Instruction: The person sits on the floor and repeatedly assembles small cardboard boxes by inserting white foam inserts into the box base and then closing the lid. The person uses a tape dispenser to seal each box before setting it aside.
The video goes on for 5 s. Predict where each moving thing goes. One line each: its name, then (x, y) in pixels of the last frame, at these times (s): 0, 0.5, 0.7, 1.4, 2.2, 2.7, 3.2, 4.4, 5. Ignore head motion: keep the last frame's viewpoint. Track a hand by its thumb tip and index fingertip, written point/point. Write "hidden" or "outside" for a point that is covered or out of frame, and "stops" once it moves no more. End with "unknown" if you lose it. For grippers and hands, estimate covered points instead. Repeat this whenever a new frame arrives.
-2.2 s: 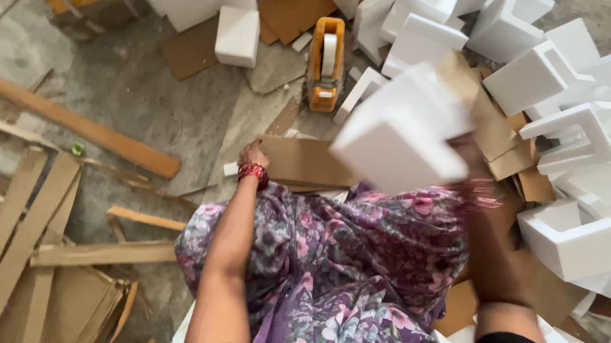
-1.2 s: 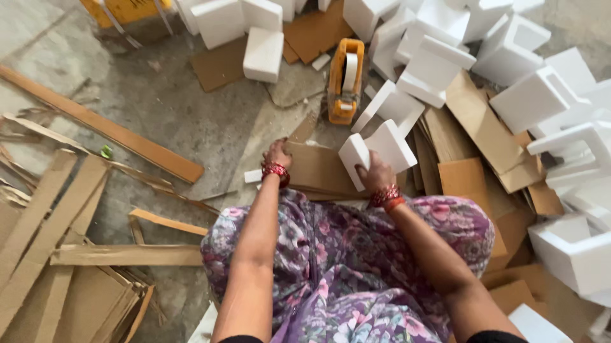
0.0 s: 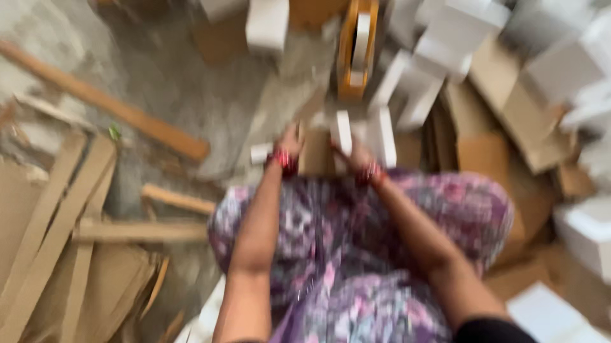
white U-shaped foam insert: (364, 139) (356, 142) (356, 146) (355, 149) (356, 149) (349, 145) (345, 135) (349, 136) (350, 138)
tan cardboard strip: (323, 152) (321, 149) (320, 147) (353, 156) (360, 155) (354, 159) (352, 159) (363, 162) (363, 165)
orange-brown creased cardboard strip: (485, 164) (485, 164) (485, 164) (485, 164) (485, 164) (485, 164) (485, 164) (485, 164) (498, 157)
left hand: (304, 137)/(300, 126) (299, 135)/(297, 125) (299, 133)/(298, 123) (339, 147)/(324, 121) (341, 144)/(327, 119) (335, 147)/(314, 121) (320, 146)/(327, 119) (327, 166)/(342, 120) (331, 171)/(343, 123)
right hand: (334, 151)/(351, 139) (324, 149)/(340, 139) (320, 152)/(337, 140) (374, 147)/(370, 142) (415, 148)/(424, 147) (368, 155)/(378, 134) (353, 117)/(339, 103) (478, 132)/(475, 121) (487, 182)/(541, 144)

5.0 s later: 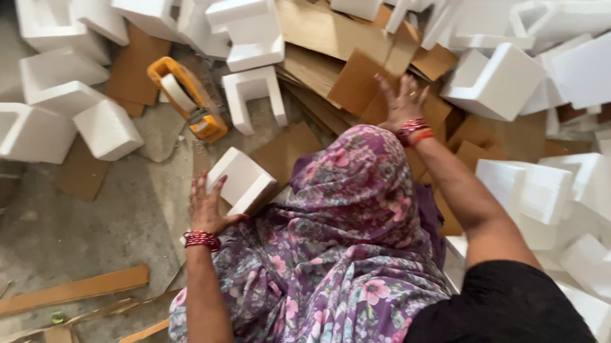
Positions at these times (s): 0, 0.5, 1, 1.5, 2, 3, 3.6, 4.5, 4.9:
white U-shaped foam insert: (239, 181) (233, 193) (234, 201) (241, 190) (248, 180) (240, 186) (238, 184) (237, 185) (247, 184)
tan cardboard strip: (260, 198) (267, 206) (274, 214) (271, 214) (272, 212) (266, 220) (263, 221) (261, 223) (267, 225)
orange-brown creased cardboard strip: (374, 95) (223, 153) (237, 162) (242, 180) (246, 182) (241, 187) (238, 183) (238, 185) (247, 185)
left hand: (245, 219)/(223, 175) (246, 213)/(223, 173) (234, 199)/(216, 174) (218, 188)/(202, 174) (215, 175)/(210, 175) (218, 180)/(212, 169) (213, 185)/(215, 164) stops
right hand: (370, 129)/(378, 74) (226, 183)/(230, 128) (246, 165)/(253, 149) (254, 165)/(253, 165) (252, 176)/(252, 172) (245, 161)/(226, 141) (237, 133)/(231, 123) (259, 175)/(259, 174) (260, 175)/(263, 164)

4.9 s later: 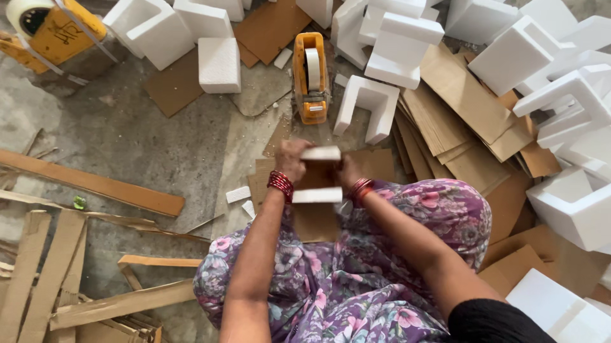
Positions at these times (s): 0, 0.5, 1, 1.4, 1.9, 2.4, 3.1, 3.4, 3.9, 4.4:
left hand: (299, 161)/(312, 146) (300, 164)/(313, 150) (298, 162)/(312, 148) (300, 160)/(312, 144) (300, 160)/(312, 143) (296, 160)/(312, 143) (295, 164)/(311, 146) (296, 164)/(313, 149) (295, 162)/(313, 149) (290, 168)/(299, 152)
right hand: (329, 172)/(336, 165) (345, 150)/(343, 150) (333, 153)/(334, 151) (332, 163)/(332, 163) (333, 158)/(337, 154) (331, 156)/(337, 144) (321, 114)/(320, 120) (319, 123)/(319, 125) (322, 147)/(323, 144) (330, 164)/(321, 147)

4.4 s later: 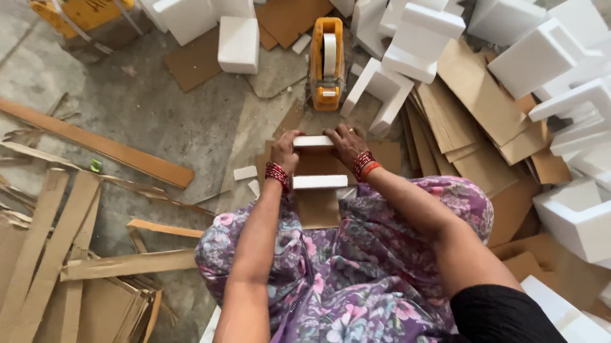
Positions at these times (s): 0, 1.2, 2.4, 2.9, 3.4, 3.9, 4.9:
white U-shaped foam insert: (318, 162) (333, 161) (336, 168) (334, 166) (335, 169) (335, 165) (326, 151)
tan cardboard strip: (317, 206) (318, 204) (322, 211) (322, 209) (323, 210) (325, 207) (329, 174)
orange-brown creased cardboard strip: (318, 163) (328, 157) (335, 170) (333, 167) (335, 170) (335, 166) (326, 155)
left hand: (292, 153)/(302, 137) (312, 144)/(319, 131) (325, 157)/(321, 142) (319, 151)/(315, 140) (323, 157)/(320, 138) (317, 146)/(316, 136) (313, 159)/(297, 131)
right hand: (332, 154)/(324, 135) (321, 160)/(322, 165) (325, 109)/(320, 114) (325, 131)/(325, 132) (339, 140)/(340, 137) (338, 145)/(335, 136) (340, 148)/(348, 153)

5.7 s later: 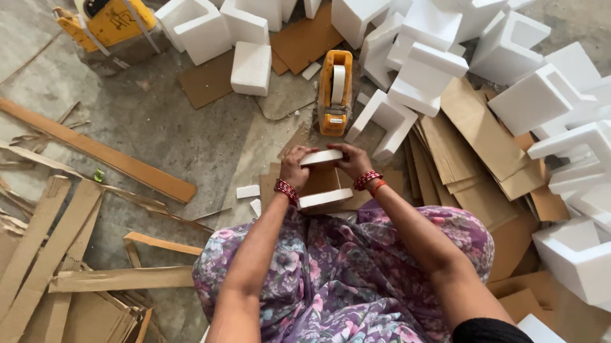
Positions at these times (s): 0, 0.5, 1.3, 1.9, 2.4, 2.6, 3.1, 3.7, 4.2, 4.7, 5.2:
white U-shaped foam insert: (323, 178) (325, 177) (326, 181) (324, 184) (326, 186) (327, 186) (324, 188) (319, 187) (358, 191) (349, 186) (348, 187)
tan cardboard strip: (327, 209) (324, 208) (324, 212) (323, 214) (324, 214) (325, 214) (321, 216) (318, 214) (352, 220) (340, 216) (339, 217)
orange-brown creased cardboard strip: (323, 179) (323, 178) (325, 182) (323, 185) (324, 188) (326, 187) (323, 189) (317, 188) (353, 191) (341, 181) (338, 189)
left hand: (303, 168)/(318, 150) (311, 163)/(321, 149) (308, 168)/(326, 155) (305, 173)/(326, 157) (309, 174)/(327, 158) (309, 171)/(328, 155) (306, 172)/(327, 158) (297, 170)/(308, 156) (342, 175)/(344, 160) (330, 168)/(339, 154) (338, 176)/(341, 159)
right hand: (333, 163)/(330, 144) (338, 110)/(340, 114) (340, 180)/(343, 174) (355, 137)/(352, 139) (338, 126)/(337, 131) (337, 137)/(334, 137) (340, 161)/(342, 153) (341, 178)/(335, 153) (347, 115)/(350, 120) (338, 185)/(340, 191) (337, 183)/(335, 175)

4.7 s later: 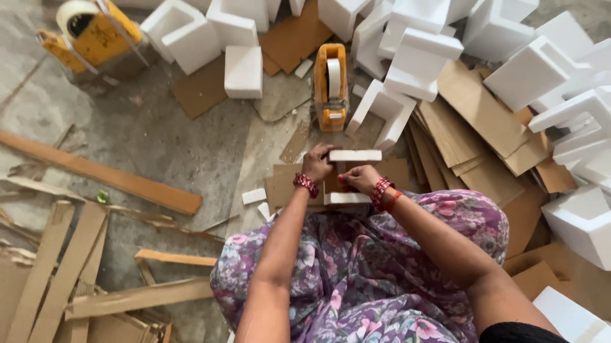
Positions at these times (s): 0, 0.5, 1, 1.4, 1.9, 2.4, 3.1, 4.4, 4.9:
tan cardboard strip: (347, 208) (346, 208) (350, 207) (351, 206) (345, 203) (349, 203) (329, 197) (323, 196) (321, 196)
left hand: (331, 160)/(339, 145) (340, 168)/(341, 151) (336, 170)/(332, 156) (338, 168)/(330, 158) (331, 159)/(322, 148) (335, 164)/(328, 153) (331, 170)/(328, 157) (332, 157)/(331, 143) (333, 157)/(333, 143)
right hand: (341, 177)/(343, 183) (340, 176)/(336, 167) (341, 130)/(344, 131) (334, 123)/(332, 126) (332, 146)/(343, 144) (333, 140)/(340, 132) (373, 180)/(370, 150) (346, 175)/(344, 167) (330, 181)/(330, 174)

